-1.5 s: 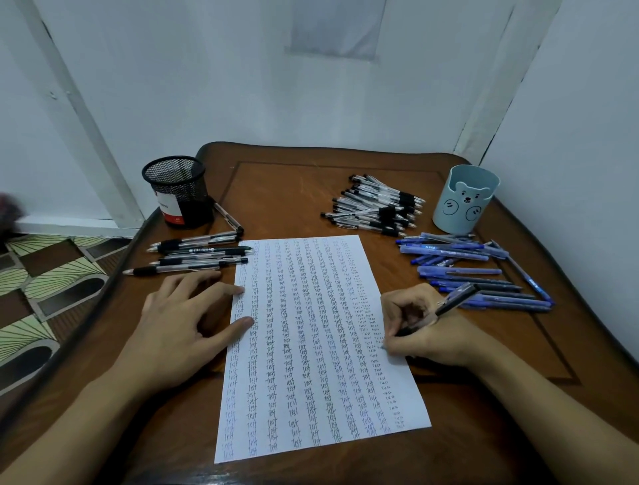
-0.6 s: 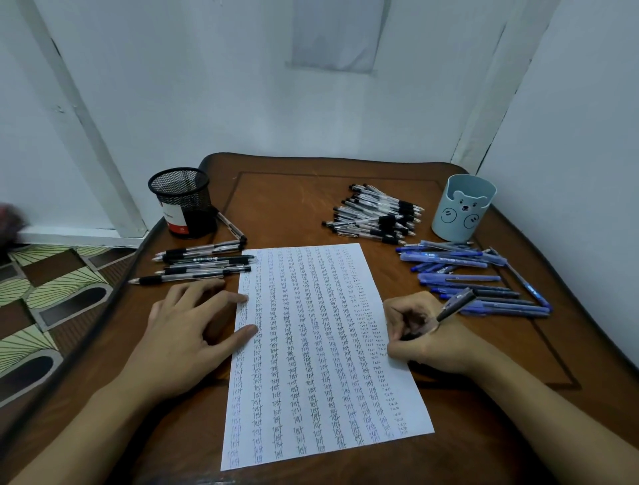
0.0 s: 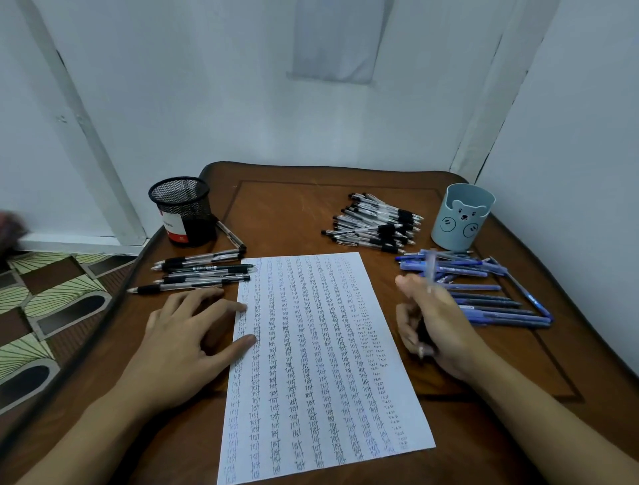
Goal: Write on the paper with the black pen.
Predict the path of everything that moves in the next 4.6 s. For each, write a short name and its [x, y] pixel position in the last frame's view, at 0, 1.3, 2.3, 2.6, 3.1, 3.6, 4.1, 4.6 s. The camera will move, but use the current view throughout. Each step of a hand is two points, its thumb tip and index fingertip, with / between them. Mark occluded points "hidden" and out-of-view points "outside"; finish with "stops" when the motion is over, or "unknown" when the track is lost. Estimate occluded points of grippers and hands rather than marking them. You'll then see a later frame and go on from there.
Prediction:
clear pen with black grip: [206, 280] [206, 280] [290, 262] [376, 299] [390, 313] [395, 290] [420, 332] [434, 331]
right hand: [396, 278]/[399, 302] [291, 241]/[294, 242] [328, 233]/[322, 235] [367, 244]/[357, 244] [394, 255]/[380, 271] [409, 271]/[362, 286] [381, 336]/[373, 339] [382, 360]/[387, 353]

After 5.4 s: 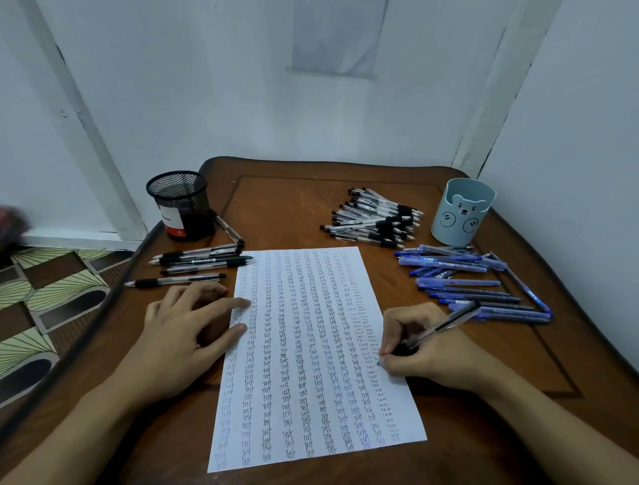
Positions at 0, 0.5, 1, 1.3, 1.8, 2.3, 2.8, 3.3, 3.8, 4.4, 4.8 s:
clear pen with black grip: [431, 332] [434, 331] [434, 331] [433, 330] [432, 329] [418, 313] [372, 192] hidden hidden hidden hidden
clear pen with black grip: [228, 229] [228, 229] [228, 229] [228, 229] [228, 229] [228, 229] [228, 229] [228, 229] [227, 229] [265, 229] [316, 213]
left hand: [241, 328]/[250, 302] [240, 327]/[251, 302] [238, 328]/[251, 305] [239, 327]/[251, 305] [239, 328]/[251, 302] [239, 328]/[250, 302] [239, 326]/[250, 300] [240, 325]/[245, 296] [241, 324]/[239, 294] [241, 326]/[250, 298] [241, 324]/[252, 299]
right hand: [379, 361]/[391, 356] [378, 362]/[395, 357] [380, 362]/[399, 356] [380, 359]/[402, 355] [380, 359]/[401, 356] [404, 268]/[391, 297] [366, 192]/[362, 185] [319, 221]/[314, 219] [256, 237]/[230, 238] [291, 236]/[282, 229] [333, 211]/[328, 203]

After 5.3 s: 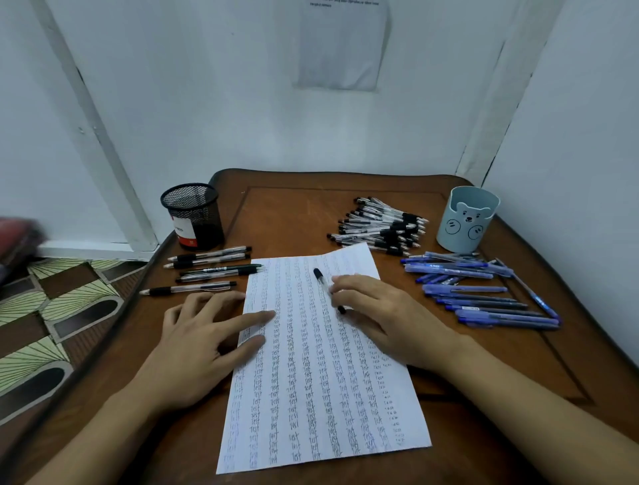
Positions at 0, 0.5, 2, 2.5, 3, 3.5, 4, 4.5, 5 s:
clear pen with black grip: [329, 290] [336, 309] [379, 330] [425, 334] [435, 335] [436, 337] [438, 335] stops
right hand: [343, 310]/[332, 300] [370, 275]/[361, 291] [368, 324]/[385, 324] [377, 348]/[388, 353] [386, 368]/[397, 362] [384, 369]/[403, 364] [388, 367]/[406, 362] stops

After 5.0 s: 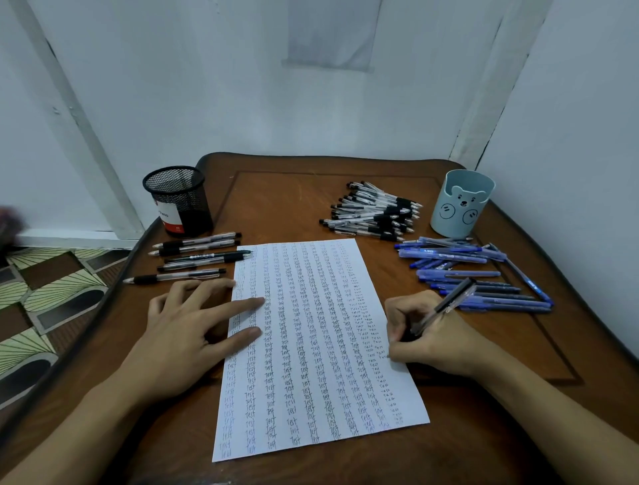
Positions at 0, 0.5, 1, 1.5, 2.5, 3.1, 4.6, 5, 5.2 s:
clear pen with black grip: [433, 316] [414, 252] [369, 182] hidden hidden hidden hidden hidden hidden
clear pen with black grip: [199, 262] [199, 262] [199, 262] [199, 262] [279, 208] [442, 320] [416, 299] [422, 307] [424, 322]
left hand: [252, 330]/[263, 296] [254, 330]/[261, 292] [257, 328]/[260, 289] [246, 312]/[247, 293] [249, 321]/[246, 295] [250, 322]/[257, 296] stops
right hand: [384, 350]/[405, 345] [409, 221]/[397, 256] [359, 184]/[367, 179] [288, 216]/[284, 216] [277, 245]/[283, 242] [382, 353]/[393, 345] [392, 273]/[378, 272] [386, 322]/[394, 320] [382, 336]/[384, 335]

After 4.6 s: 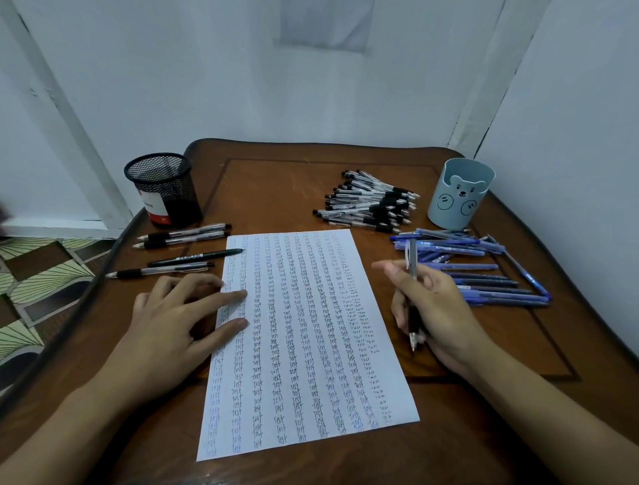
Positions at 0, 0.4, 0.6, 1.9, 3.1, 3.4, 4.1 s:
clear pen with black grip: [412, 295] [418, 304] [419, 319] [431, 319] [444, 301] [447, 265] [375, 170]
right hand: [388, 267]/[374, 266] [380, 319]/[389, 316] [376, 333]/[379, 332] [378, 354]/[396, 347] [381, 307]/[413, 324] [439, 218]/[407, 245] [359, 169]/[366, 172]

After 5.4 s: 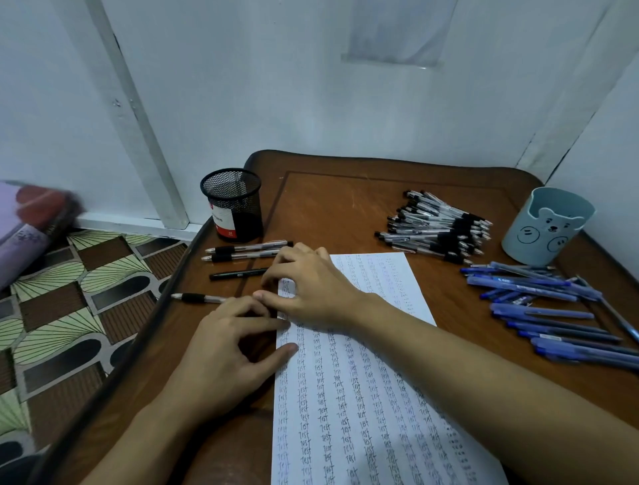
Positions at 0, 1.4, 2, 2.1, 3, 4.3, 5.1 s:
clear pen with black grip: [222, 300] [524, 357] [516, 384] [497, 368] [533, 386] [542, 393] [524, 352]
left hand: [297, 351]/[294, 325] [299, 347]/[303, 319] [300, 346]/[303, 317] [301, 348]/[304, 320] [304, 344]/[312, 322] stops
right hand: [256, 288]/[263, 287] [523, 285]/[518, 330] [484, 318]/[437, 334] [486, 318]/[427, 346] [455, 407]/[482, 404] [462, 403]/[495, 402] [494, 277]/[472, 317]

